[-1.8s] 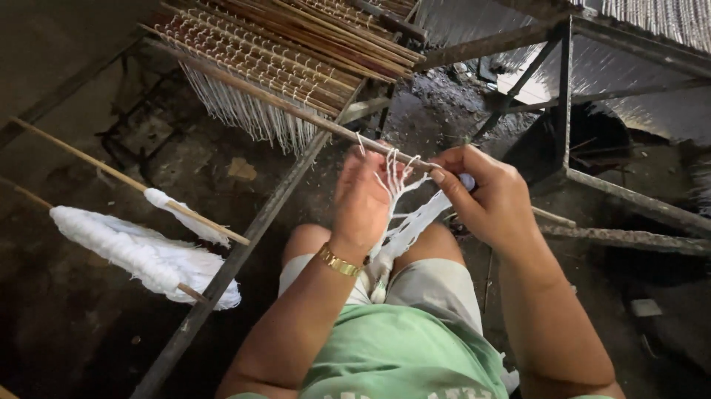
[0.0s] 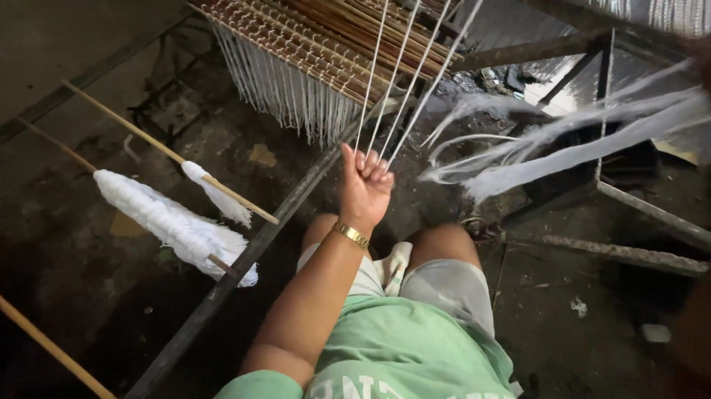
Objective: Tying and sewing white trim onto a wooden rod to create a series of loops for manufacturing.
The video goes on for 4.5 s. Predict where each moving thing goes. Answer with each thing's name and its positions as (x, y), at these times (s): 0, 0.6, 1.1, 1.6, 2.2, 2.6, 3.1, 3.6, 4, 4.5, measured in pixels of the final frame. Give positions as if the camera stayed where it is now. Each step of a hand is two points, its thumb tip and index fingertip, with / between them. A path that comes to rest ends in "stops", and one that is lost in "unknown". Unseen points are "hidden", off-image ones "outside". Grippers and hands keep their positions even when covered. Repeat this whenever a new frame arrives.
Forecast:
dark wooden rod: hidden (549, 50) (447, 97) (414, 67) (382, 72) (365, 69) (340, 69) (332, 69) (322, 74) (350, 79)
bundle of white strings: hidden (605, 175) (512, 184) (501, 173) (491, 179) (482, 177) (477, 186) (489, 184) (476, 188) (505, 181)
left hand: (342, 145)/(359, 170) (478, 73)/(493, 15) (515, 124)/(521, 123) (499, 151)/(504, 144) (461, 127)/(472, 134) (463, 131)/(474, 142) (462, 138)/(472, 139) (458, 145)/(466, 144) (462, 145)/(478, 144) (395, 113)/(406, 114)

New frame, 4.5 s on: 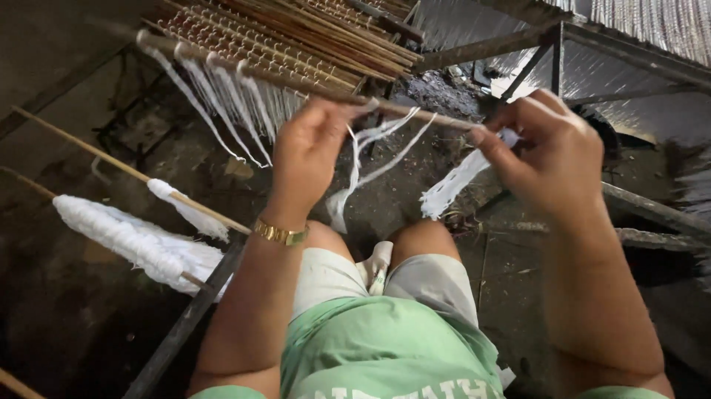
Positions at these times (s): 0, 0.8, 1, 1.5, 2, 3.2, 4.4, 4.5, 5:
dark wooden rod: (306, 88) (301, 72) (298, 71) (351, 44) outside (375, 30) (266, 65) (269, 69) (270, 69)
bundle of white strings: (464, 175) (439, 180) (431, 181) (483, 146) (536, 119) (503, 151) (452, 180) (445, 177) (439, 184)
left hand: (351, 118)/(364, 118) (352, 114)/(357, 140) (295, 100)/(305, 102) (287, 99)/(310, 122) (336, 85)/(342, 76) (368, 64)/(370, 13) (441, 147)/(442, 150) (414, 138)/(422, 136) (419, 137)/(425, 118)
right hand: (473, 130)/(488, 137) (453, 128)/(465, 138) (456, 128)/(465, 130) (507, 79)/(526, 90) (605, 7)/(618, 15) (530, 72)/(556, 68) (480, 131)/(476, 129) (482, 130)/(481, 126) (502, 128)/(475, 123)

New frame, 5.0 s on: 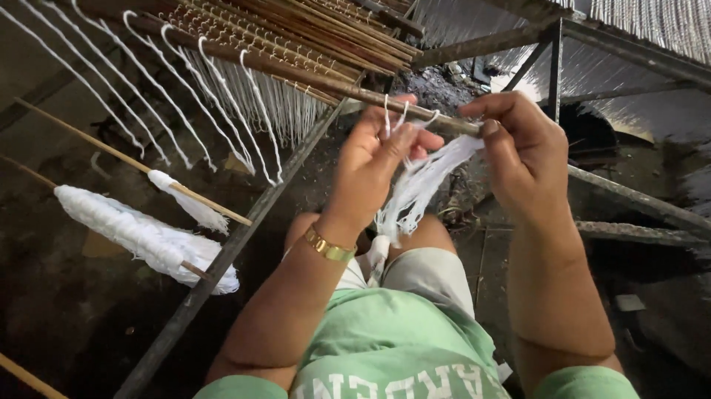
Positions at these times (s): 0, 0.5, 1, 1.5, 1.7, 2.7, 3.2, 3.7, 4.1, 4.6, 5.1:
dark wooden rod: (261, 63) (235, 85) (247, 76) (252, 72) (246, 63) (424, 5) (308, 36) (283, 47) (269, 47) (260, 50) (238, 59)
bundle of white strings: (428, 177) (428, 184) (428, 188) (434, 182) (424, 183) (479, 148) (456, 126) (428, 164) (434, 132) (415, 161) (408, 161)
left hand: (409, 131)/(415, 113) (415, 151)/(427, 148) (392, 138)/(408, 139) (338, 122)/(353, 110) (353, 128)/(370, 140) (304, 153)/(325, 181) (451, 122)/(453, 98) (438, 127)/(434, 125) (427, 128)/(417, 120) (412, 129)/(413, 122) (384, 124)/(381, 111)
right hand: (489, 122)/(463, 117) (431, 138)/(453, 146) (436, 133)/(455, 143) (459, 134)/(447, 119) (454, 132)/(441, 113) (531, 48)/(533, 58) (506, 54)/(482, 61) (458, 93)/(447, 90) (453, 97)/(442, 93) (452, 104)/(436, 98) (445, 110)/(431, 104)

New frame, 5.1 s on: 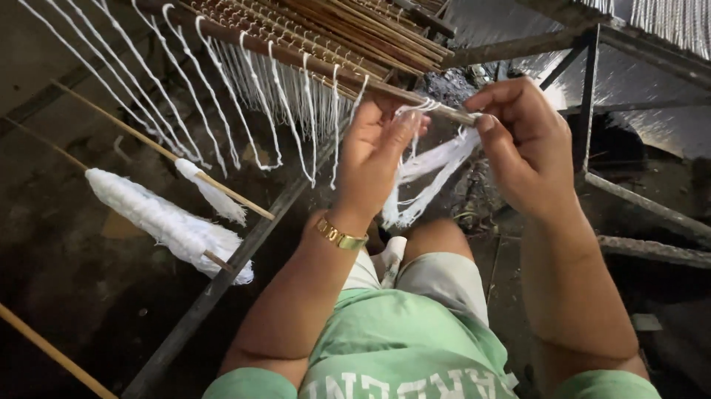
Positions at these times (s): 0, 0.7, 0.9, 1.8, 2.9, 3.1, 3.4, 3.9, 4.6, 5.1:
dark wooden rod: (278, 52) (206, 59) (194, 54) (251, 69) (190, 70) (190, 53) outside outside (260, 53) (285, 64)
bundle of white strings: (444, 166) (533, 186) (562, 243) (446, 288) stops
left hand: (418, 125)/(416, 113) (300, 77)/(322, 76) (265, 67)/(288, 64) (395, 133)/(408, 127) (380, 145)/(385, 147) (354, 128)/(377, 145) (349, 178)/(356, 206) (362, 240)/(366, 248) (361, 244)/(365, 247) (359, 246)/(363, 249)
right hand: (486, 115)/(471, 108) (636, 207)/(627, 195) (589, 250)/(578, 232) (466, 152)/(456, 147) (440, 144)/(419, 121) (435, 139)/(421, 121) (453, 55)/(416, 34) outside (339, 100)/(330, 86) (339, 102)/(338, 102)

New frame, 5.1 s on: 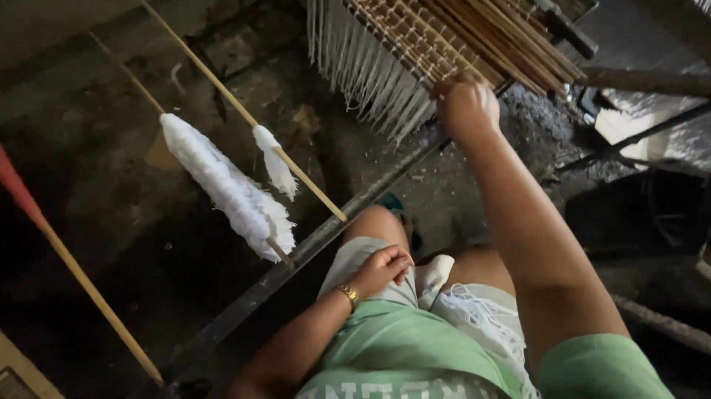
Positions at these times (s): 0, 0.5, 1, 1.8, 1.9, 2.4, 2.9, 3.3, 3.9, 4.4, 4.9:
bundle of white strings: (483, 319) (483, 319) (478, 317) (464, 235) (473, 224) (426, 193) (453, 190) (486, 208) (487, 206) (450, 177) (408, 179)
single white string: hidden hidden hidden hidden hidden (572, 164) (553, 198) (556, 174) (554, 172) hidden hidden
left hand: (407, 259)/(410, 262) (422, 288)/(424, 287) (431, 306)/(440, 287) (451, 208)/(453, 208) (442, 181)/(444, 183) (435, 151)/(438, 153) (487, 158)/(486, 158) (500, 168)/(515, 172) (520, 184)/(516, 180) (487, 174)/(475, 172) (437, 149)/(427, 142)
right hand: (435, 101)/(434, 100) (498, 230)/(512, 233) (501, 335)/(497, 325) (514, 278)/(504, 280) (516, 262)/(506, 259) (589, 157)/(585, 151) (607, 178)/(590, 162) (591, 169)/(575, 152) (601, 167)/(591, 156) (531, 81)/(536, 72) (546, 74)/(552, 70)

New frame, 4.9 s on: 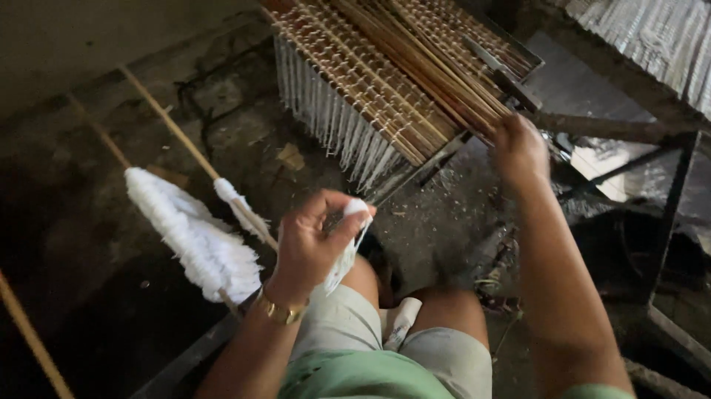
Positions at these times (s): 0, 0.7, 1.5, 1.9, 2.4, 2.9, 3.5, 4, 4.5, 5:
bundle of white strings: (349, 238) (334, 212) (427, 225) (465, 243) (437, 236) (472, 292) (477, 281) (449, 295) (456, 292) (465, 283)
light wooden rod: hidden hidden (552, 331) (569, 307) (374, 176) (536, 284) (432, 221) (427, 225) (405, 216) (406, 218)
left hand: (368, 215)/(360, 207) (327, 158)/(329, 149) (437, 221)/(432, 203) (469, 229)/(458, 206) (427, 201)/(427, 189) (445, 244)/(459, 230) (477, 276)/(479, 264) (446, 262)/(462, 258) (458, 271)/(464, 265) (454, 267)/(468, 260)
right hand: (492, 131)/(497, 128) (550, 319)/(547, 320) (473, 264)/(496, 273) (479, 241)/(491, 243) (557, 278)/(568, 283) (484, 270)/(491, 251) (528, 272)/(512, 260) (495, 274)/(499, 262) (503, 268)/(494, 263) (485, 274)/(496, 268)

